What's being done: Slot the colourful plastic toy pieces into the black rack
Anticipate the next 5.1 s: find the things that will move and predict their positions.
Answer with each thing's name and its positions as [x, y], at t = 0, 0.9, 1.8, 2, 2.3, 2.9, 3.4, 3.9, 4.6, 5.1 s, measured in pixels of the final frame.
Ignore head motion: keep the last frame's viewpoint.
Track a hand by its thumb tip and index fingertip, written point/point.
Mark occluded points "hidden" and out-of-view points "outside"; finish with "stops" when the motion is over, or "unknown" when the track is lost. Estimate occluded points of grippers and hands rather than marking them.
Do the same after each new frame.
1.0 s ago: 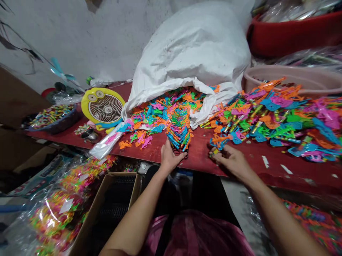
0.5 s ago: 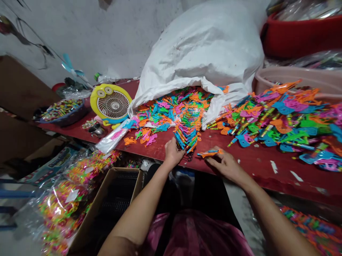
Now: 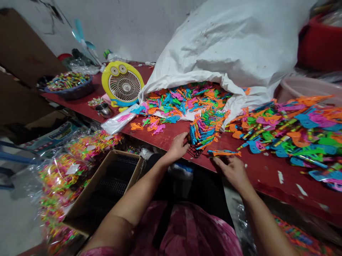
black rack with colourful toys: [204, 133] [204, 133] [203, 131] [203, 130] [204, 128] stops
blue and orange toy gun: [223, 153] [226, 150] [206, 151] [203, 149] [197, 143] [185, 139] [179, 139] [179, 135] [181, 133] [180, 131]
left hand: [189, 145]/[189, 135] [181, 148]/[185, 144] [201, 159]/[195, 147] [204, 154]/[194, 143] [197, 146]/[194, 142] [190, 142]/[186, 135] [186, 140]/[175, 139] [187, 136]/[175, 134] [185, 134]/[179, 132] [183, 135]/[181, 133]
right hand: [214, 158]/[212, 156] [214, 155]/[215, 159] [201, 152]/[198, 148] [199, 151]/[197, 149] [196, 150]/[196, 148] [219, 129]/[220, 119] [218, 136]/[215, 130] [217, 130]/[217, 122] [219, 132]/[217, 132] [218, 135]/[220, 135]

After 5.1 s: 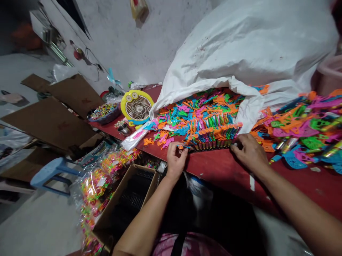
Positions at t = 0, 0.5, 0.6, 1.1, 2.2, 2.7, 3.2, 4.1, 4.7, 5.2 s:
black rack with colourful toys: [210, 138] [211, 137] [212, 137] [212, 135] [211, 135] [211, 134] [211, 135] [205, 132] [203, 129] [205, 131]
blue and orange toy gun: [183, 144] [186, 142] [186, 142] [185, 140] [185, 137] [183, 138] [184, 138] [188, 135] [185, 135] [188, 138]
left hand: [186, 148]/[185, 146] [189, 146]/[189, 146] [189, 145]/[189, 145] [188, 144]/[188, 143] [188, 142]/[188, 140] [186, 142]/[186, 141] [186, 142]/[186, 142] [190, 140]/[190, 139] [191, 146]/[188, 140] [196, 146]/[190, 140]
right hand: [232, 145]/[235, 145] [232, 145]/[235, 146] [232, 145]/[234, 146] [232, 145]/[233, 145] [232, 145]/[234, 146] [231, 145]/[233, 144] [232, 144]/[233, 145] [211, 140]/[207, 126] [185, 130]/[183, 128] [188, 131]/[188, 127]

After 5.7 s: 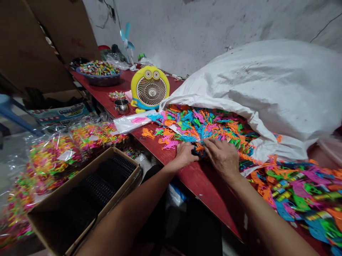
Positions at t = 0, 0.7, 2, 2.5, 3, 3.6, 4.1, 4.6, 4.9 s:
black rack with colourful toys: [220, 151] [219, 153] [227, 161] stops
blue and orange toy gun: [200, 148] [200, 150] [223, 183] [248, 194] [244, 194] [241, 198] [246, 204] [255, 210] [261, 211]
left hand: [200, 158]/[196, 153] [196, 158]/[194, 156] [214, 183]/[213, 179] [226, 197]/[229, 192] [226, 197]/[230, 194] [228, 203]/[229, 206] [230, 204]/[236, 201] [233, 205]/[234, 204] [232, 205]/[236, 205]
right hand: [207, 148]/[204, 140] [208, 152]/[204, 146] [227, 187]/[224, 183] [255, 202]/[251, 197] [248, 203]/[246, 199] [242, 204]/[248, 188] [245, 208]/[247, 193] [255, 215]/[253, 201] [262, 217]/[258, 212]

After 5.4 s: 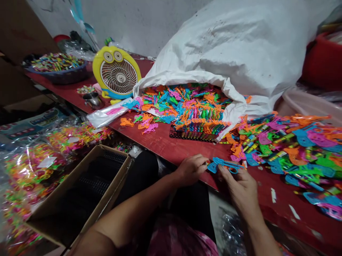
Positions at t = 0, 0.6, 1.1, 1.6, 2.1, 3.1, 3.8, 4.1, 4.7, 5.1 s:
black rack with colourful toys: [198, 129] [198, 129] [198, 129] [198, 129] [198, 129] [201, 124] [204, 126] [203, 125] [203, 140] [217, 147]
blue and orange toy gun: [222, 166] [226, 168] [222, 169] [219, 166] [201, 154] [182, 123] [180, 125] [183, 121] [204, 163] [245, 176]
left hand: [207, 166]/[208, 171] [211, 168]/[208, 165] [210, 167]/[210, 165] [209, 167]/[210, 167] [194, 160]/[192, 161] [177, 135]/[176, 138] [181, 136]/[180, 135] [180, 135]/[179, 134] [197, 168]/[197, 168] [212, 184]/[220, 182]
right hand: [221, 167]/[219, 166] [221, 170]/[220, 169] [218, 171]/[218, 172] [217, 170]/[217, 173] [205, 161]/[205, 156] [185, 122]/[186, 121] [185, 121]/[187, 121] [188, 128]/[187, 117] [203, 163]/[202, 161] [232, 175]/[234, 184]

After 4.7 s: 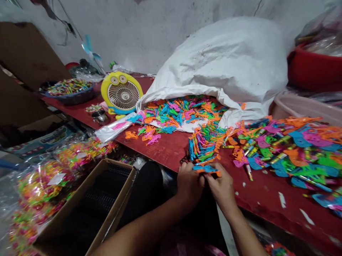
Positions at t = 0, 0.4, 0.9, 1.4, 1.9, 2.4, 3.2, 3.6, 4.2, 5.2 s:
black rack with colourful toys: [204, 147] [218, 153] [218, 156] [217, 155] [210, 145] [208, 140] [209, 138] [207, 134] [203, 136] [202, 135]
blue and orange toy gun: [207, 170] [248, 181] [242, 186] [231, 183] [218, 171] [200, 154] [195, 149] [191, 145] [186, 144] [183, 143]
left hand: [201, 176]/[201, 176] [217, 191]/[224, 189] [208, 184]/[212, 181] [213, 193]/[213, 183] [220, 174]/[219, 172] [204, 159]/[203, 155] [196, 155]/[196, 153] [190, 149]/[190, 145] [189, 155]/[187, 153] [189, 151]/[187, 151]
right hand: [206, 170]/[205, 168] [236, 181]/[239, 191] [229, 182]/[227, 180] [223, 182]/[220, 182] [213, 173]/[210, 174] [198, 164]/[199, 163] [193, 158]/[193, 160] [189, 153]/[189, 153] [198, 154]/[195, 152] [213, 142]/[221, 126]

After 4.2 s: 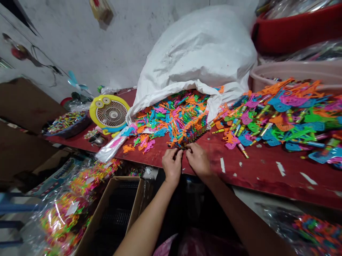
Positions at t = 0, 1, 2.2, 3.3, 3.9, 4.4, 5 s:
black rack with colourful toys: [190, 129] [188, 128] [188, 126] [204, 139] [197, 135] [192, 128] [190, 124]
blue and orange toy gun: [177, 142] [176, 141] [176, 145] [215, 158] [211, 154] [194, 145] [187, 138]
left hand: [182, 151]/[181, 150] [182, 147]/[182, 147] [181, 149]/[182, 150] [210, 171]/[208, 171] [209, 160]/[205, 156] [195, 148]/[191, 149] [186, 145]/[184, 147]
right hand: [191, 148]/[187, 146] [199, 132]/[201, 115] [180, 148]/[181, 146] [211, 159]/[213, 159] [207, 158]/[207, 158] [197, 155]/[199, 155] [189, 149]/[189, 148]

